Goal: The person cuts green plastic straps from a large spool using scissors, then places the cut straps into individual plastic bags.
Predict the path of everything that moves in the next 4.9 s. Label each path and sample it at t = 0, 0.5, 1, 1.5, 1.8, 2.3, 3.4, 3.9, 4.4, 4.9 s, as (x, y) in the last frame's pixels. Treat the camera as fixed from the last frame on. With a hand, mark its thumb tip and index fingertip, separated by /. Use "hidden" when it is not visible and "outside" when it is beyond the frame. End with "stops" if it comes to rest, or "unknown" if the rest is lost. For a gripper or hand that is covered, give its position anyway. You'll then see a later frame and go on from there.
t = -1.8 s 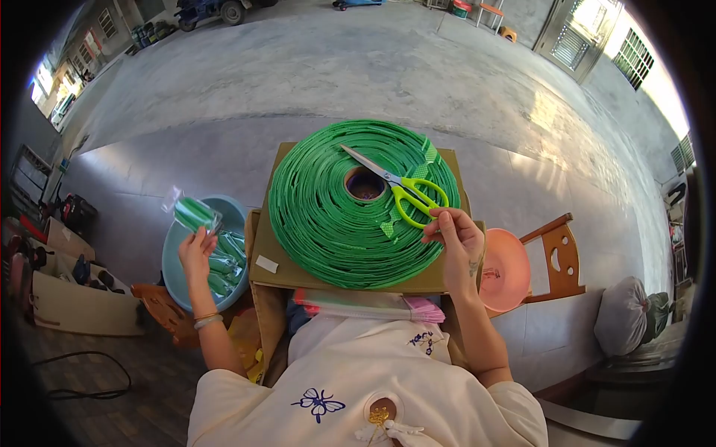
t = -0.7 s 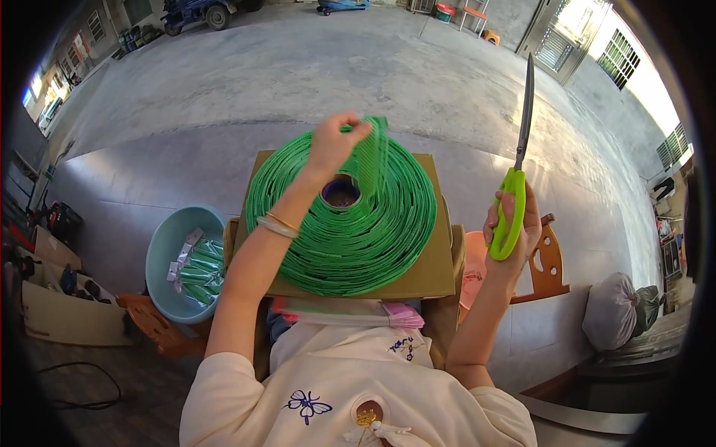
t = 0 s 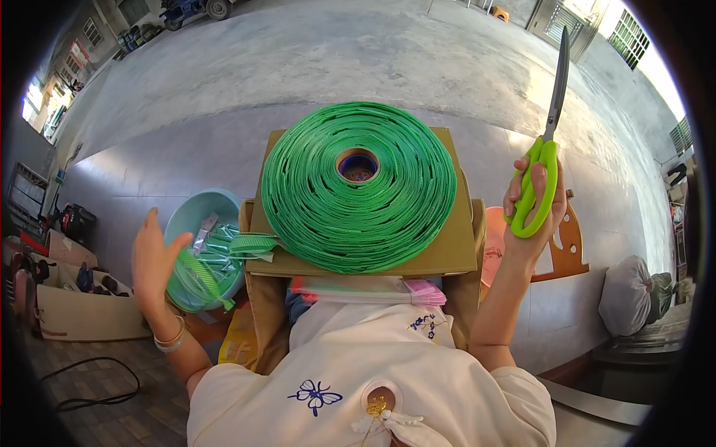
scissors with lime green handles: (548, 139) (548, 141) (542, 140) (482, 195) (432, 252) (408, 234) (412, 235) (402, 187) (394, 187) (394, 187)
green dotted plastic strap: (224, 255) (254, 261) (282, 271) (311, 226) (297, 231) (316, 244) (316, 244) (231, 220) (290, 169) (402, 157)
green dotted plastic strap: hidden hidden hidden (432, 146) (403, 135) (409, 150) (409, 155) (416, 155) stops
left hand: (182, 235)/(155, 212) (324, 287)/(322, 275) (401, 295)/(402, 268) (372, 164)/(371, 170) (335, 158)/(338, 164) (352, 196)/(354, 199) (352, 201)/(352, 206) (224, 192)/(228, 195) (298, 147)/(299, 145) (376, 196)/(384, 178)
right hand: (539, 163)/(541, 143) (541, 167)/(542, 145) (528, 166)/(535, 144) (506, 225)/(459, 196) (482, 255)/(414, 266) (440, 249)/(392, 242) (420, 255)/(404, 252) (418, 213)/(421, 181) (392, 184)/(391, 157) (498, 88)/(502, 97)

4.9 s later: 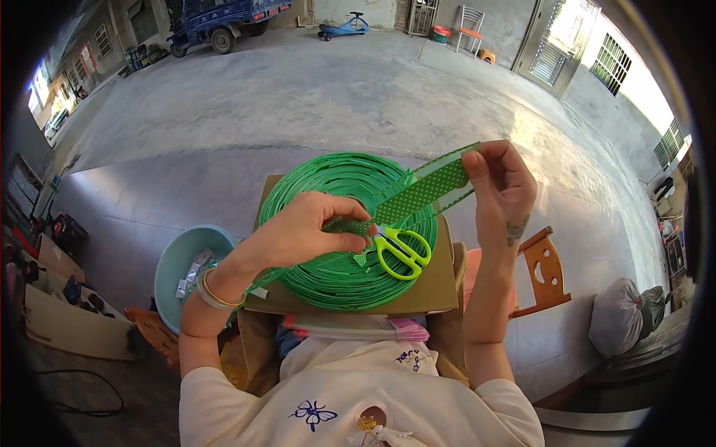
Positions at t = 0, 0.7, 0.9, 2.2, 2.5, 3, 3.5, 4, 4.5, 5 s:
green dotted plastic strap: (386, 210) (321, 245) (318, 238) (337, 193) (332, 193) (384, 179) (378, 189) (345, 206) (390, 190) (410, 206)
left hand: (364, 242)/(371, 227) (348, 226)/(352, 217) (343, 208)/(347, 203) (377, 160)/(382, 157) (372, 138)/(370, 139) (289, 262)/(294, 258) (297, 218)/(311, 206) (361, 164)/(368, 155) (339, 230)/(349, 220) (312, 269)/(320, 252)
right hand: (464, 151)/(469, 157) (331, 225)/(313, 204) (327, 236)/(305, 199) (376, 138)/(333, 134) (371, 149)/(312, 156) (449, 129)/(437, 127) (412, 152)/(397, 152) (398, 163)/(324, 168) (416, 146)/(404, 146) (440, 165)/(431, 164)

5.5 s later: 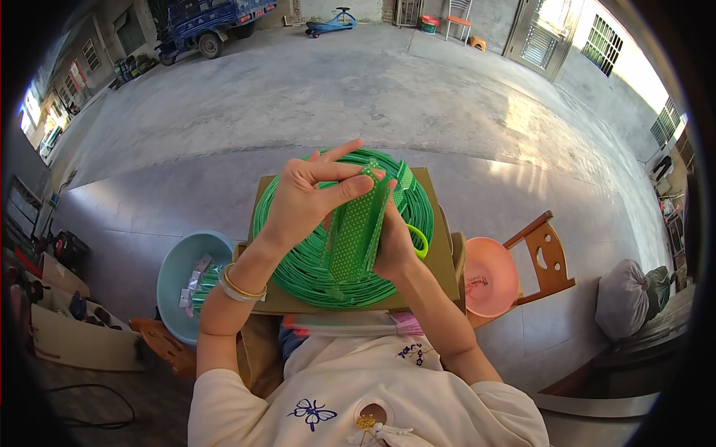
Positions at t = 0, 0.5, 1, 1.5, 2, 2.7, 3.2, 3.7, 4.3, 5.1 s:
green dotted plastic strap: (358, 227) (355, 230) (356, 212) (338, 229) (348, 237) (384, 221) (402, 194) (406, 196) (347, 231) (414, 199)
left hand: (367, 186)/(372, 174) (354, 187)/(353, 184) (348, 183)/(353, 174) (337, 208)/(340, 191) (339, 182)/(351, 160) (360, 258)/(371, 251) (366, 239)/(363, 231) (370, 233)/(371, 228) (331, 216)/(328, 199) (354, 333)/(347, 332)
right hand: (401, 177)/(338, 185) (335, 234)/(325, 231) (347, 237)/(335, 226) (335, 243)/(348, 202) (349, 239)/(334, 238) (391, 202)/(361, 200) (398, 195)/(379, 193) (406, 198)/(388, 185) (363, 245)/(365, 242) (416, 211)/(402, 223)

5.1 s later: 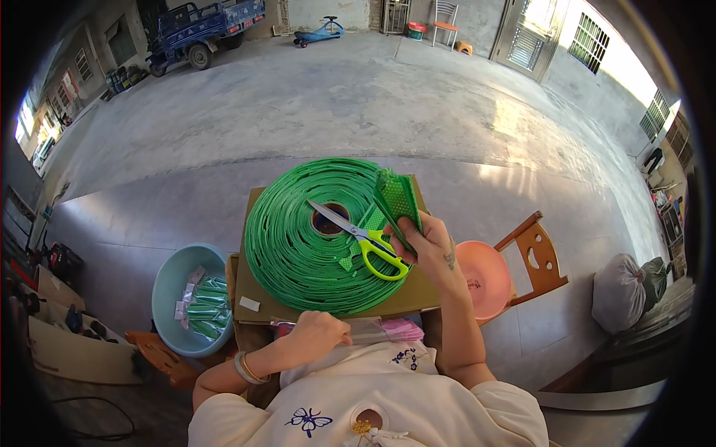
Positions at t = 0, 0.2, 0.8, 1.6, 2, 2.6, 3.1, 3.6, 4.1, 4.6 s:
green dotted plastic strap: (398, 207) (413, 215) (373, 218) (317, 262) (329, 263) (333, 246) (322, 242) (313, 237) (295, 225) (289, 226)
clear plastic bag with white header: (356, 331) (334, 290) (338, 254) (289, 208) (277, 216) (309, 199) (301, 213) (295, 221) (293, 226) (289, 226)
left hand: (347, 340)/(340, 339) (320, 294)/(315, 297) (312, 265)/(322, 223) (286, 232)/(277, 205) (312, 251)/(324, 217) (305, 250)/(319, 235) (311, 257)/(326, 241) (320, 261)/(328, 244) (328, 263)/(329, 237) (314, 258)/(297, 230)
right hand: (401, 218)/(388, 230) (412, 227)/(392, 241) (372, 222)/(356, 226) (324, 272)/(323, 288) (330, 264)/(325, 281) (325, 256)/(321, 264) (338, 260)/(328, 277) (345, 267)/(339, 251) (324, 254)/(318, 235) (326, 259)/(324, 249)

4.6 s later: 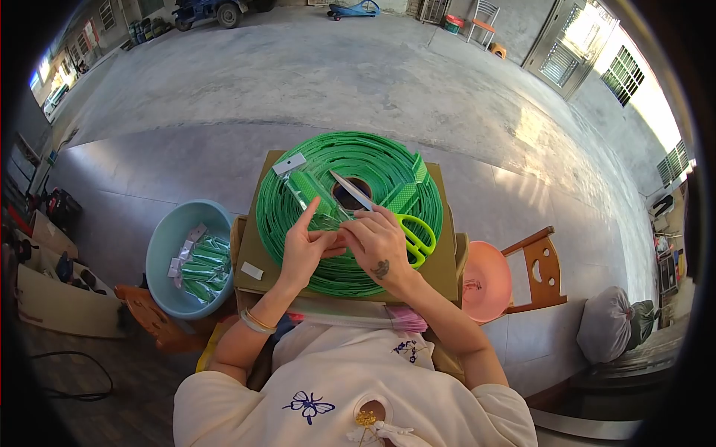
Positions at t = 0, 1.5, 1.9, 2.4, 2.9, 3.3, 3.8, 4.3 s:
green dotted plastic strap: (312, 194) (318, 192) (320, 198) (353, 213) (350, 222) (348, 224) (348, 225) (349, 218)
clear plastic bag with white header: (312, 194) (319, 194) (321, 200) (353, 226) (350, 224) (348, 224) (348, 225) (349, 215)
left hand: (333, 232)/(317, 200) (332, 228)/(327, 198) (331, 228)/(331, 198) (333, 265)/(348, 250) (345, 263)/(356, 251) (349, 265)/(359, 255) (345, 264)/(340, 257) (339, 249)/(335, 252)
right hand: (347, 236)/(346, 225) (504, 255)/(508, 256) (499, 213)/(500, 214) (373, 255)/(359, 230) (366, 262)/(364, 245) (369, 264)/(372, 256) (370, 266)/(375, 259) (367, 251)/(371, 256)

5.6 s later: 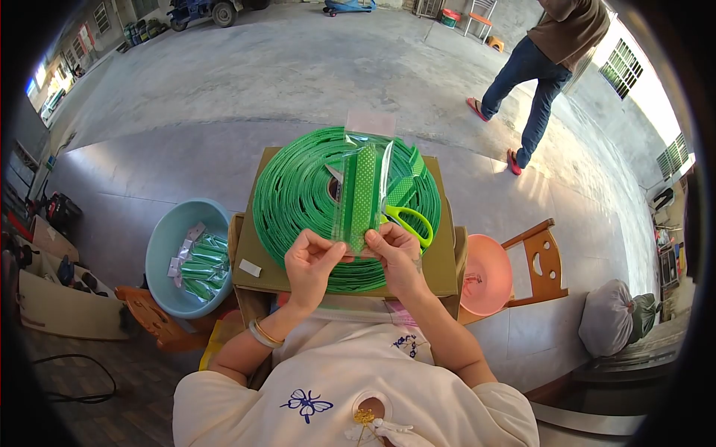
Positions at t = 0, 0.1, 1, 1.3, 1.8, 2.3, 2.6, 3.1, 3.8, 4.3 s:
scissors with lime green handles: (393, 213) (393, 213) (393, 213) (376, 206) (465, 178) (465, 182) (468, 182) (497, 181) (503, 182) (511, 185)
green dotted plastic strap: (361, 197) (368, 195) (207, 255) hidden hidden hidden hidden hidden hidden hidden
clear plastic bag with white header: (362, 188) (370, 185) (203, 254) hidden hidden hidden hidden hidden hidden hidden
green dotted plastic strap: (404, 188) (404, 188) (404, 188) (404, 188) (388, 207) (157, 151) (224, 261) (243, 264) (252, 279) (258, 284)
left hand: (338, 242)/(331, 246) (324, 230)/(323, 232) (201, 265)/(190, 268) (218, 205)/(209, 194) (405, 187)/(391, 173) (102, 165)/(107, 170) (214, 236)/(195, 215) (293, 295)/(279, 292) (345, 313)/(337, 301) (401, 302)/(408, 273)
right hand: (371, 231)/(371, 235) (375, 231)/(376, 237) (408, 218)/(410, 214) (391, 230)/(398, 208) (469, 204)/(482, 179) (464, 207)/(479, 181) (469, 205)/(484, 181) (482, 208)/(497, 186) (483, 208)/(497, 185) (492, 209)/(504, 187)

